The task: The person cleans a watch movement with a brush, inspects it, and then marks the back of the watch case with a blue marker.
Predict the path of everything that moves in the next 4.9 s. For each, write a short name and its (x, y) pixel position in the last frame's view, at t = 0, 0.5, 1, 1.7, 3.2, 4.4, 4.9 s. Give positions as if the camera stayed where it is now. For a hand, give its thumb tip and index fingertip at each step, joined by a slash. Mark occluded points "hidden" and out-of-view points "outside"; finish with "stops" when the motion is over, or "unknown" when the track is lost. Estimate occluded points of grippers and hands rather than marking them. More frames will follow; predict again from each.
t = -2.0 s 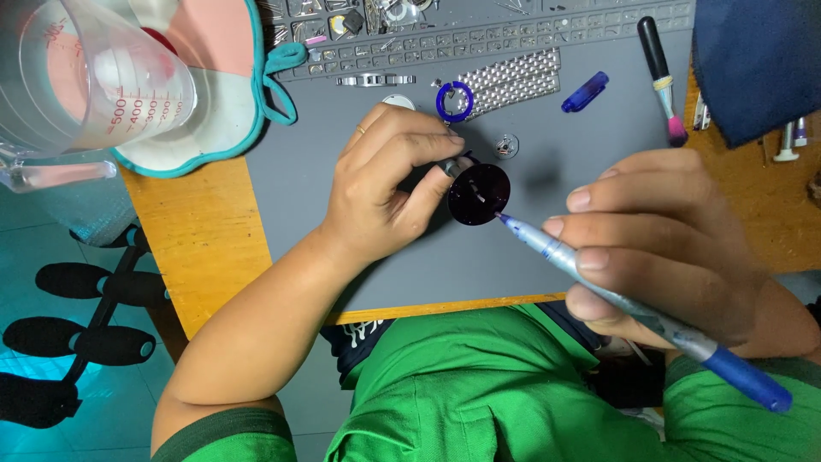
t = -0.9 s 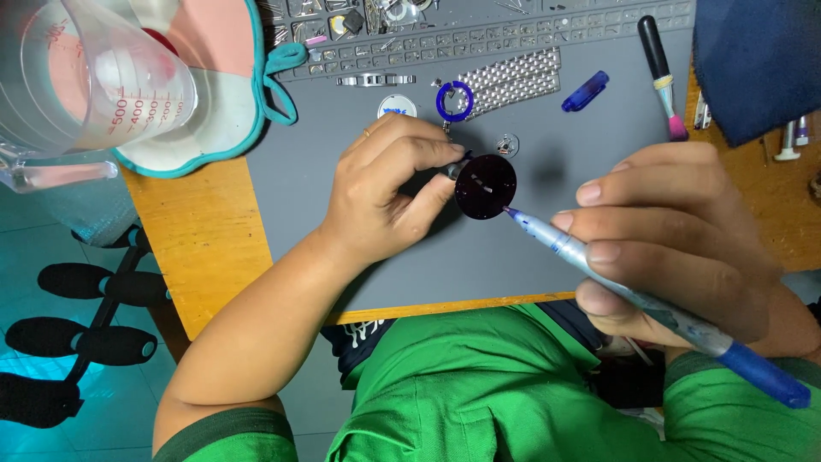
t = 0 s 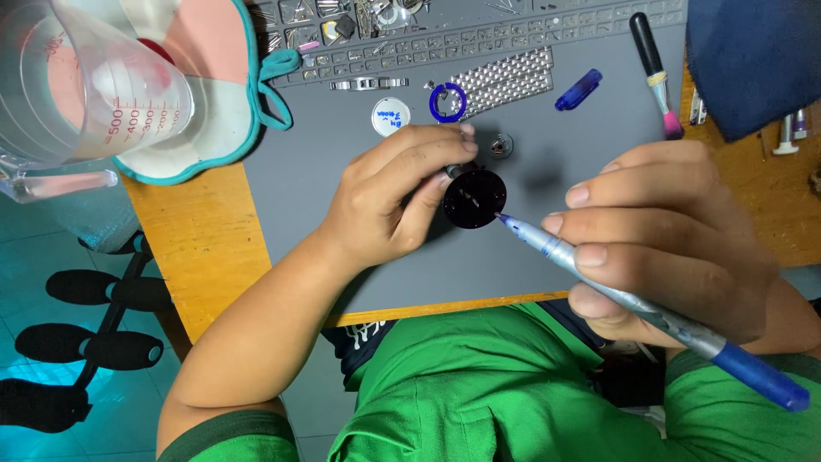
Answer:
blue and silver marker: (650, 309) (639, 313) (651, 311) (644, 313) (642, 310) (631, 306) (642, 307)

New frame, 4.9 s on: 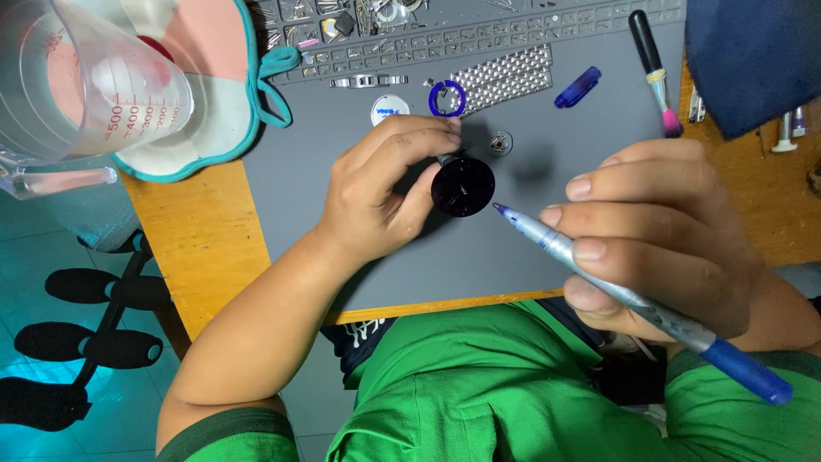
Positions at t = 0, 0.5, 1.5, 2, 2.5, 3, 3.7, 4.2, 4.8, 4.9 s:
blue and silver marker: (640, 300) (639, 300) (619, 307) (632, 302) (639, 307) (629, 311) (626, 306) (640, 307) (625, 305) (619, 316)
right hand: (574, 285)/(582, 257) (576, 282)/(586, 252) (562, 290)/(567, 262) (571, 289)/(580, 262) (572, 295)/(581, 260) (568, 291)/(572, 262) (566, 289)/(576, 258) (580, 293)/(586, 258) (566, 290)/(571, 261) (561, 298)/(565, 270)

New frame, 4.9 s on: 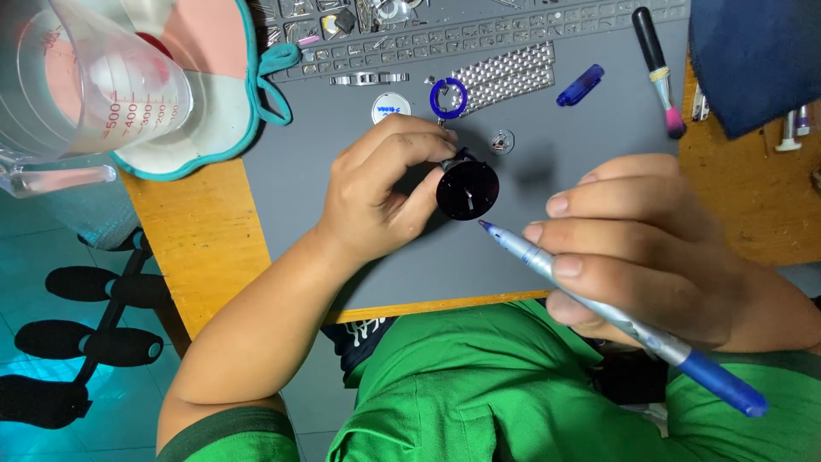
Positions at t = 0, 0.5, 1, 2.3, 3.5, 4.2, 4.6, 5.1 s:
blue and silver marker: (622, 316) (615, 313) (636, 301) (584, 300) (647, 293) (664, 272) (649, 292) (665, 274)
round black watch dial on holder: (467, 190) (468, 192) (467, 188) (487, 192) (472, 194) (473, 191) stops
left hand: (448, 163)/(449, 157) (447, 164)/(446, 159) (447, 162)/(445, 156) (455, 167)/(453, 157) (450, 171)/(457, 156) (447, 169)/(459, 151) stops
right hand: (564, 297)/(568, 269) (555, 295)/(561, 266) (572, 284)/(582, 255) (530, 293)/(538, 262) (581, 279)/(586, 243) (589, 264)/(596, 230) (582, 278)/(598, 240) (592, 262)/(598, 227)

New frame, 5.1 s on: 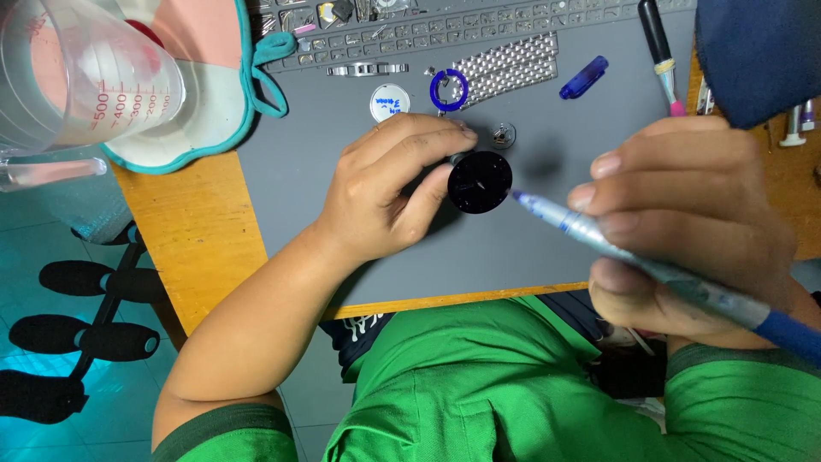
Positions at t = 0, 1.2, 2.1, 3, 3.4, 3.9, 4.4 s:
blue and silver marker: (676, 273) (668, 289) (684, 287) (673, 287) (664, 288) (659, 299) (664, 294)
left hand: (450, 164)/(468, 143) (446, 170)/(476, 149) (441, 177)/(478, 152) (457, 176)/(460, 161) (452, 177)/(464, 162) stops
right hand: (600, 260)/(606, 225) (596, 280)/(599, 241) (606, 275)/(606, 238) (604, 270)/(607, 239) (595, 274)/(596, 240) (594, 284)/(595, 248) (599, 278)/(597, 245)

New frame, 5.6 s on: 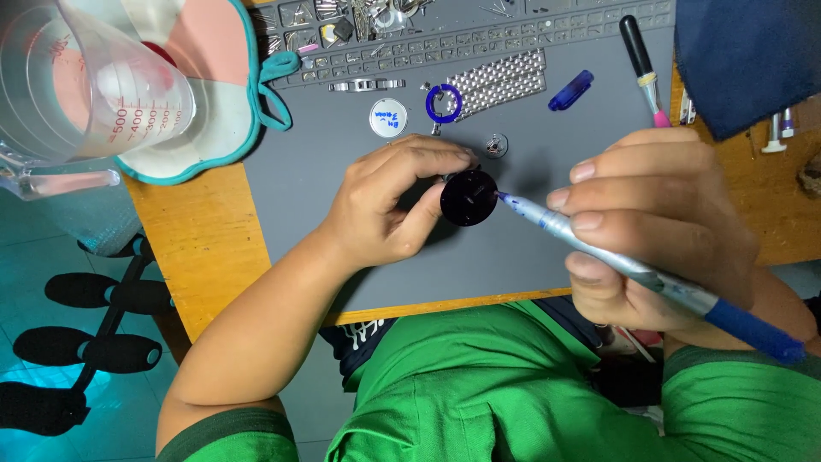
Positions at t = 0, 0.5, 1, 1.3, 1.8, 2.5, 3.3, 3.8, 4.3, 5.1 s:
blue and silver marker: (648, 275) (635, 282) (632, 288) (636, 284) (632, 290) (654, 273) (642, 276) (640, 279) (645, 278) (659, 259)
right hand: (576, 258)/(578, 235) (573, 276)/(572, 239) (577, 279)/(575, 243) (575, 276)/(577, 243) (578, 276)/(575, 245) (583, 258)/(580, 231) (580, 261)/(579, 233) (577, 267)/(578, 234) (575, 267)/(581, 232) (591, 246)/(592, 222)

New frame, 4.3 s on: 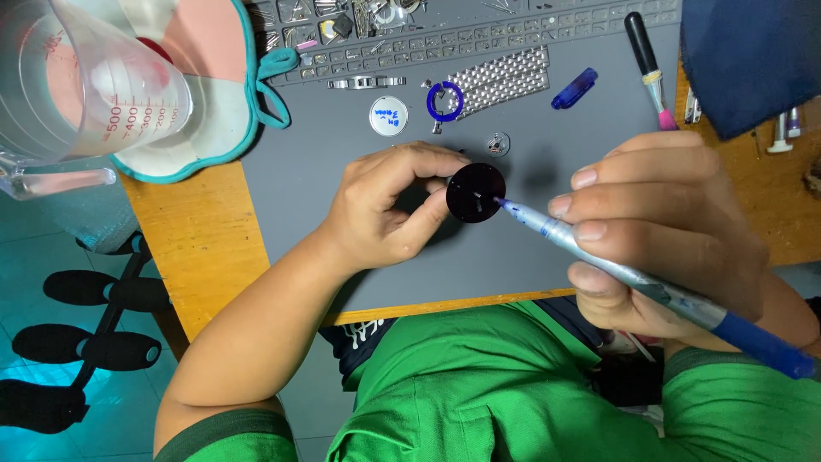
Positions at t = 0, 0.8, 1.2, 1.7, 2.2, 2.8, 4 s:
blue and silver marker: (653, 284) (669, 264) (648, 285) (653, 295) (619, 298) (663, 288) (649, 280)
right hand: (581, 271)/(587, 235) (598, 250)/(599, 225) (587, 270)/(586, 239) (581, 277)/(585, 244) (555, 281)/(559, 254) (588, 274)/(594, 240) (585, 261)/(583, 232)

